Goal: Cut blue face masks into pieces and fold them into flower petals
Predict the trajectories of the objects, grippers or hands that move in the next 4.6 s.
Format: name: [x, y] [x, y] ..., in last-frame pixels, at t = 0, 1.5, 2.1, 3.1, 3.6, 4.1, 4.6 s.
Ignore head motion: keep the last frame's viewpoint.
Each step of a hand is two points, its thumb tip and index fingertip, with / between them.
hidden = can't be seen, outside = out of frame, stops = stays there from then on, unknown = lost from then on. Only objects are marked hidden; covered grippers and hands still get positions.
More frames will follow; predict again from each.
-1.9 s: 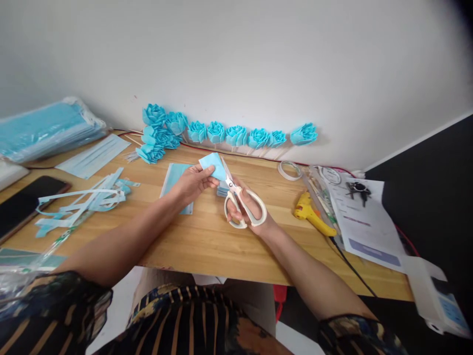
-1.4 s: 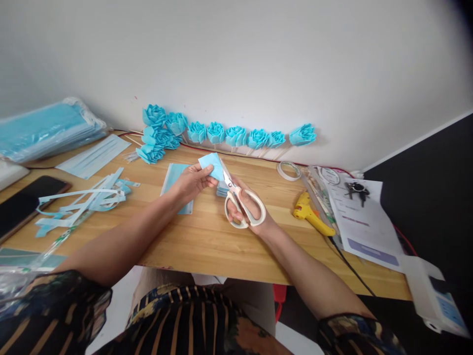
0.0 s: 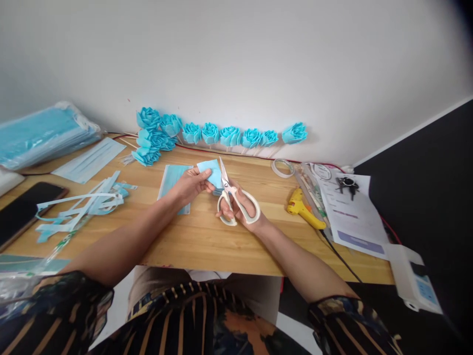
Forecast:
blue square mask piece: [211, 172] [214, 177] hidden [214, 177] stops

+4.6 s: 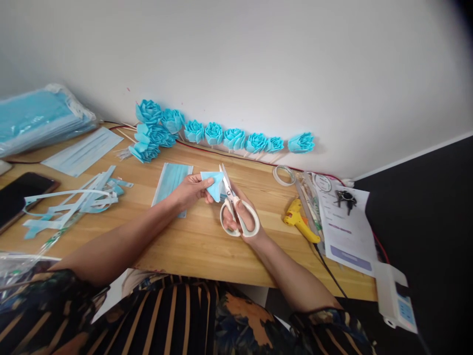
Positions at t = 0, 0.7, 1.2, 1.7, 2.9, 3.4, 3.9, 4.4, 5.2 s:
white-handled scissors: [232, 199] [253, 188] stops
blue square mask piece: [214, 183] [209, 177] [213, 178] [223, 184] [225, 193] [223, 190] stops
left hand: [216, 181]/[214, 188] [212, 174]/[208, 185] [214, 177]/[213, 182] [222, 192]/[224, 174] [214, 189]/[219, 191] [222, 190]/[221, 192] [218, 184]/[214, 188] [219, 186]/[219, 184] [218, 184]/[223, 183]
right hand: [237, 200]/[224, 180] [252, 191]/[243, 172] [256, 189]/[260, 176] [219, 190]/[224, 191] [241, 184]/[232, 177] [225, 192]/[223, 193] [231, 189]/[230, 178] [229, 190]/[227, 187] [224, 192]/[224, 195]

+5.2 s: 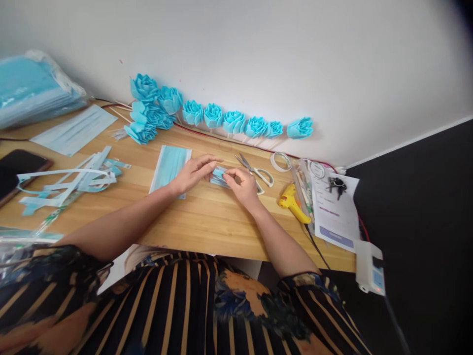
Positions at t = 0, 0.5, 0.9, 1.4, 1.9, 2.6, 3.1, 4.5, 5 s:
blue square mask piece: [220, 173] [219, 171] [212, 157] [213, 159] [222, 174] [219, 172] [220, 179] [223, 169] [223, 172]
stack of cut mask pieces: [219, 182] [219, 182] [222, 177] [213, 202] stops
left hand: [218, 165]/[223, 165] [217, 166]/[212, 174] [206, 152]/[204, 161] [207, 154]/[205, 163] [221, 171]/[214, 177] [218, 165]/[204, 175] [222, 174]/[210, 182] [217, 162]/[214, 170] [217, 169]/[220, 170]
right hand: [224, 174]/[223, 178] [226, 172]/[223, 173] [230, 170]/[226, 168] [214, 186]/[217, 193] [221, 176]/[221, 180] [221, 177]/[220, 165] [220, 177]/[220, 181] [231, 168]/[228, 170] [231, 168]/[226, 173]

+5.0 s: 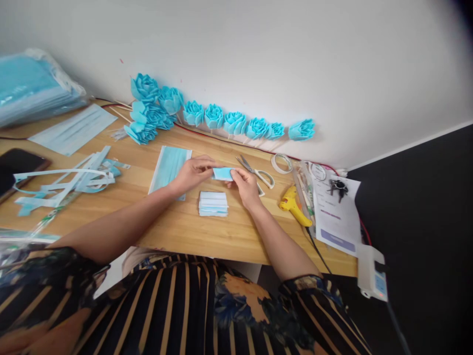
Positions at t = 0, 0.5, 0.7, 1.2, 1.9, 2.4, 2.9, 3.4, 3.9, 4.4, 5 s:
left hand: [218, 170]/[220, 171] [217, 166]/[212, 173] [220, 170]/[213, 178] [215, 169]/[216, 171] [219, 166]/[218, 170] [219, 170]/[210, 178] [221, 174]/[217, 175] [214, 169]/[218, 160] [212, 178]/[221, 184] stops
right hand: [231, 170]/[227, 175] [231, 172]/[226, 178] [226, 174]/[224, 175] [227, 176]/[224, 175] [225, 174]/[224, 176] [226, 174]/[225, 178] [223, 176]/[223, 180] [227, 175]/[226, 170] [230, 175]/[227, 167] [226, 179]/[222, 181] [212, 212]/[214, 202]

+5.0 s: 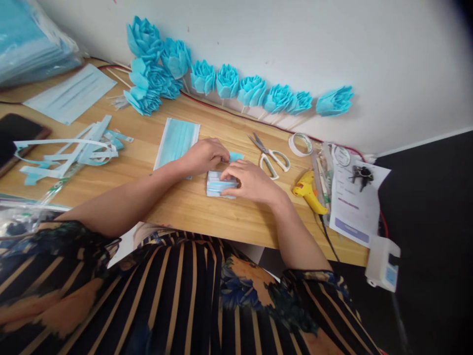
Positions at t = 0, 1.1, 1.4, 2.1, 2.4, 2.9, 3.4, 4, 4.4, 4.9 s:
blue and white mask piece: [220, 181] [231, 151] [231, 151] [235, 148] [231, 147] [234, 149] [227, 141] [221, 137] [221, 137] [224, 139]
left hand: [219, 157]/[228, 164] [234, 156]/[238, 138] [231, 159]/[239, 137] [235, 148]/[240, 140] [228, 147]/[231, 133] [228, 146]/[232, 132] [227, 137]/[222, 142] [222, 134]/[217, 138] [222, 135]/[219, 138] [225, 138]/[221, 137]
right hand: [221, 193]/[223, 183] [240, 154]/[237, 145] [235, 158]/[235, 141] [243, 150]/[240, 138] [248, 147]/[252, 125] [240, 151]/[243, 134] [236, 155]/[235, 142] [227, 178]/[230, 178] [226, 176]/[224, 171] [230, 168]/[229, 168]

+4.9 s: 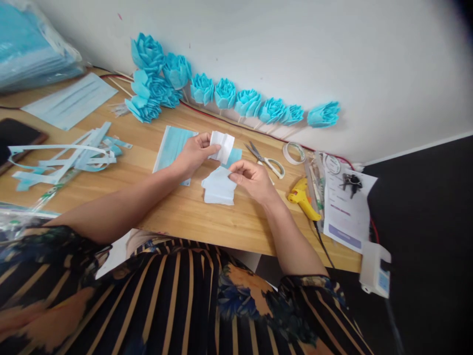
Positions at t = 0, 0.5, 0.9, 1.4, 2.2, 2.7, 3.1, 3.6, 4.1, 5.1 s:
blue square mask piece: [234, 157] [234, 157] [234, 157] [234, 157] [234, 157] [234, 157] [234, 157] [234, 157] [233, 155] [221, 192]
blue and white mask piece: [222, 147] [222, 153] [222, 151] [222, 150] [230, 167] [220, 189] [220, 190] hidden hidden hidden
white square mask piece: [219, 181] [231, 156] [232, 155] [229, 154] [235, 161] [221, 186] [220, 187] [221, 192] [222, 192] hidden
left hand: [222, 146]/[219, 145] [235, 157]/[236, 155] [231, 147]/[237, 150] [232, 154]/[234, 151] [218, 137]/[219, 122] [227, 148]/[237, 139] [203, 166]/[219, 161] [217, 207]/[222, 198] [215, 208]/[222, 201] [210, 211]/[217, 206]
right hand: [227, 175]/[226, 175] [238, 157]/[238, 158] [241, 156]/[241, 158] [236, 159]/[244, 148] [240, 159]/[240, 158] [224, 184]/[225, 183] [226, 184]/[227, 184] [232, 184]/[231, 183] [233, 165]/[230, 167] [228, 193]/[233, 197]

